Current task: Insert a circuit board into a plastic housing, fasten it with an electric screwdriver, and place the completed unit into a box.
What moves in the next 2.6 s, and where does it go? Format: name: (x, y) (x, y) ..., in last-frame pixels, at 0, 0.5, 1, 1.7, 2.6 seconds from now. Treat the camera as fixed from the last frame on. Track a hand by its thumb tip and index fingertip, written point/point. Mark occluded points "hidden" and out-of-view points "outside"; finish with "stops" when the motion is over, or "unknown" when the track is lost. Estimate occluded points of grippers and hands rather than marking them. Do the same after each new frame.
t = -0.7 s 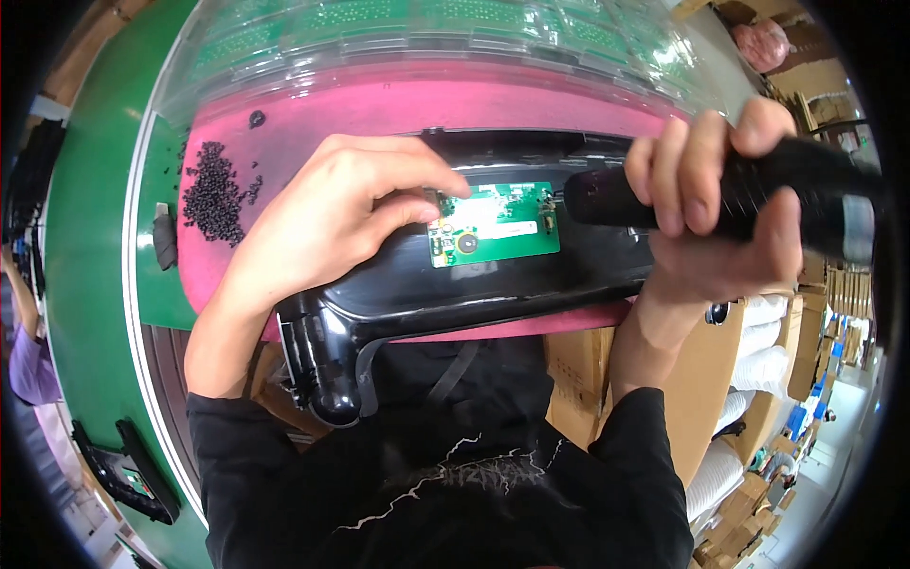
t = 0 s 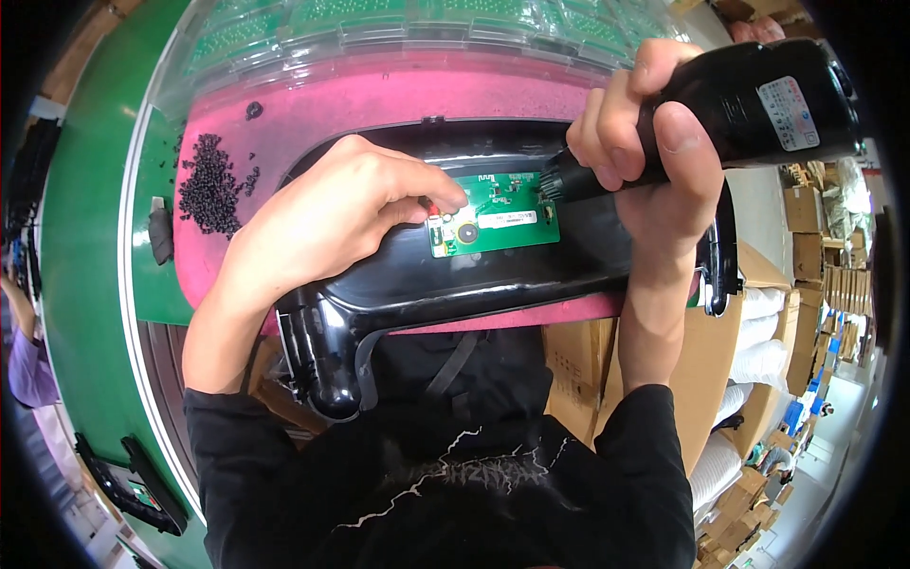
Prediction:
black electric screwdriver: (711, 121) (597, 336) (489, 399) (410, 370) (434, 153)
left hand: (421, 212)/(458, 196) (371, 222)/(411, 177) (340, 235)/(374, 166) (342, 278)/(354, 202) (318, 175)/(310, 159)

